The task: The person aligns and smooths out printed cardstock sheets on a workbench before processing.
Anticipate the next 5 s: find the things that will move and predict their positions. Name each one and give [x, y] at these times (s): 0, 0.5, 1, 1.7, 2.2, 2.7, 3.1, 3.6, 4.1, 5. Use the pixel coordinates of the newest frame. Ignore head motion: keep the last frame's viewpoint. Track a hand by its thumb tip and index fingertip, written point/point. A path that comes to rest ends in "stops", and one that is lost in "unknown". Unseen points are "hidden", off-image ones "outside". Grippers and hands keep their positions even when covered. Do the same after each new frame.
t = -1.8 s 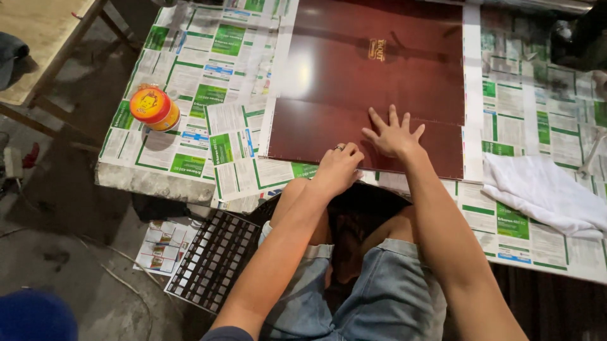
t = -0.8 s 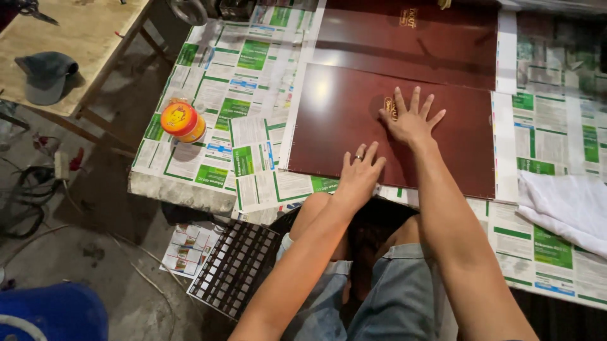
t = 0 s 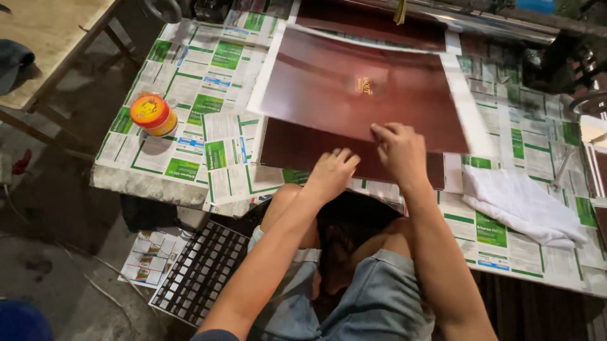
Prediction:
maroon printed cardstock sheet: [362, 90] [362, 83] [362, 62] [364, 44] [373, 22] [373, 22] hidden hidden hidden hidden
maroon printed cardstock sheet: [346, 152] [346, 152] [346, 152] [346, 152] [357, 106] [359, 88] [359, 75] [365, 61] [363, 52] [376, 20]
maroon printed cardstock sheet: hidden hidden hidden hidden hidden [350, 154] [350, 154] [350, 154] [350, 154] [357, 109]
left hand: [347, 170]/[352, 162] [346, 176]/[346, 166] [347, 179]/[348, 167] [338, 175]/[344, 152] [348, 161]/[346, 148] [349, 175]/[350, 167] [351, 181]/[350, 169] [354, 182]/[352, 170] [348, 181]/[350, 169] [342, 167]/[349, 154]
right hand: [379, 140]/[375, 126] [355, 160]/[359, 137] [353, 133]/[362, 111] [352, 117]/[366, 97] [371, 187]/[366, 145] [365, 160]/[360, 134] [357, 152]/[358, 131] [357, 131]/[364, 110] [351, 111]/[360, 93] [372, 197]/[364, 146]

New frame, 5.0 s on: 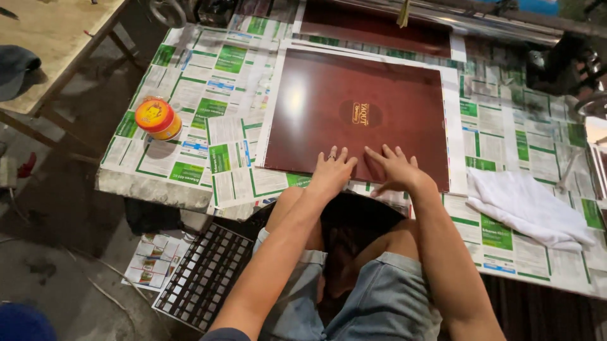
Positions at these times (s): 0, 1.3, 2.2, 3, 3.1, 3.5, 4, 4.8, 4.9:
maroon printed cardstock sheet: [359, 114] [369, 69] [376, 49] [379, 25] [379, 25] hidden hidden hidden hidden
maroon printed cardstock sheet: hidden [362, 123] [362, 123] [371, 92] [372, 90] [372, 79] [371, 65] [376, 45] [376, 45]
maroon printed cardstock sheet: hidden hidden hidden [360, 158] [360, 158] [360, 158] [360, 158] [362, 114] [362, 114]
left hand: [344, 170]/[351, 158] [355, 183]/[353, 166] [349, 176]/[354, 158] [353, 177]/[358, 168] [352, 176]/[355, 168] [358, 186]/[357, 169] [354, 180]/[357, 167] [349, 170]/[351, 157] [351, 170]/[351, 158]
right hand: [373, 201]/[366, 150] [364, 136]/[372, 116] [362, 121]/[376, 102] [387, 150]/[380, 132] [376, 165]/[374, 139] [362, 152]/[366, 131] [361, 128]/[369, 108] [369, 134]/[372, 121] [375, 138]/[374, 125]

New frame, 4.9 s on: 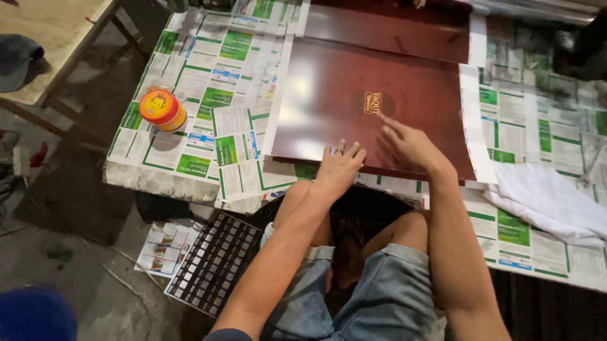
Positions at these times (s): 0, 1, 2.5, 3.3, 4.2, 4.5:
maroon printed cardstock sheet: [371, 104] [379, 67] [390, 15] hidden hidden hidden
maroon printed cardstock sheet: hidden [366, 147] [376, 100] [378, 76] [384, 41] [386, 35]
left hand: [358, 164]/[359, 150] [368, 178]/[368, 170] [358, 158]/[367, 145] [365, 179]/[367, 166] [356, 172]/[363, 149] [356, 172]/[363, 147]
right hand: [385, 130]/[383, 116] [371, 142]/[375, 120] [388, 173]/[386, 130] [371, 165]/[371, 133] [371, 108]/[377, 88] [370, 100]/[379, 80]

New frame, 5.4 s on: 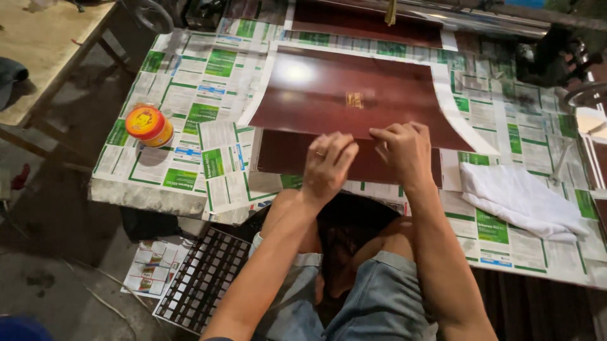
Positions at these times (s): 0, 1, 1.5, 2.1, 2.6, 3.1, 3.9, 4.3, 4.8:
maroon printed cardstock sheet: [354, 99] [355, 63] [354, 48] [360, 19] [360, 19] hidden hidden hidden hidden
maroon printed cardstock sheet: [358, 159] [358, 159] [358, 159] [358, 159] [357, 85] [359, 80] [361, 46] [365, 38] [373, 26]
left hand: [346, 154]/[351, 142] [351, 196]/[355, 178] [343, 185]/[349, 161] [344, 175]/[348, 165] [348, 176]/[356, 166] [348, 180]/[347, 153] [344, 181]/[346, 154] [340, 175]/[346, 153] [341, 172]/[345, 165]
right hand: [376, 146]/[369, 136] [353, 133]/[357, 112] [350, 113]/[358, 94] [356, 162]/[362, 131] [375, 137]/[371, 125] [357, 159]/[363, 136] [351, 115]/[364, 94] [349, 117]/[366, 96] [369, 191]/[365, 140]

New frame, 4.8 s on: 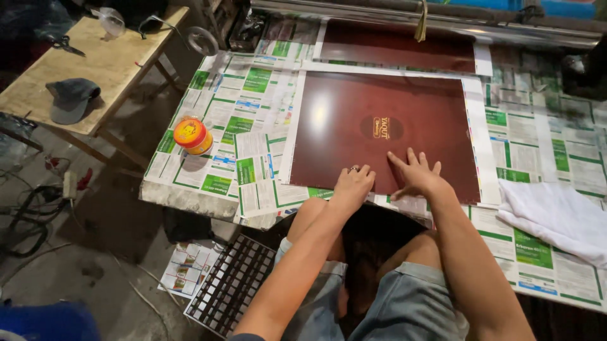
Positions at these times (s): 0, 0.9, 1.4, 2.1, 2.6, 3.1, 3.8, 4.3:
maroon printed cardstock sheet: [381, 129] [380, 102] [382, 76] [383, 67] [383, 63] [384, 48] [384, 48] hidden
maroon printed cardstock sheet: hidden [376, 147] [376, 147] [376, 147] [376, 147] [376, 147] [380, 112] [387, 94]
right hand: [392, 204]/[389, 154] [380, 171]/[384, 148] [379, 141]/[389, 120] [377, 125]/[388, 106] [375, 123]/[388, 105] [372, 160]/[381, 129] [385, 172]/[387, 150] [372, 163]/[378, 141]

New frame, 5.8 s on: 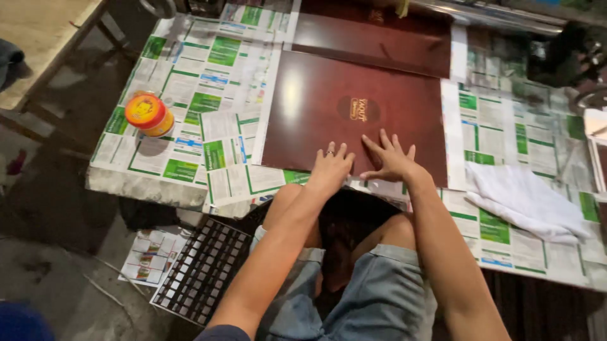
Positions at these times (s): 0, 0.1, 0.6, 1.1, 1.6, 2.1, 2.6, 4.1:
maroon printed cardstock sheet: [358, 114] [357, 106] [362, 91] [367, 78] [368, 64] [367, 48] [372, 37] hidden
maroon printed cardstock sheet: hidden hidden [357, 151] [357, 151] [357, 151] [357, 151] [357, 151] [373, 61]
left hand: [346, 172]/[350, 154] [346, 168]/[349, 155] [351, 176]/[354, 166] [356, 180]/[354, 166] [352, 179]/[356, 163] [348, 178]/[354, 157] [351, 172]/[353, 155] [353, 174]/[351, 162]
right hand: [359, 178]/[365, 132] [369, 188]/[366, 137] [374, 158]/[367, 136] [363, 147]/[367, 126] [359, 126]/[367, 105] [354, 111]/[366, 90] [359, 158]/[367, 127] [356, 127]/[363, 106]

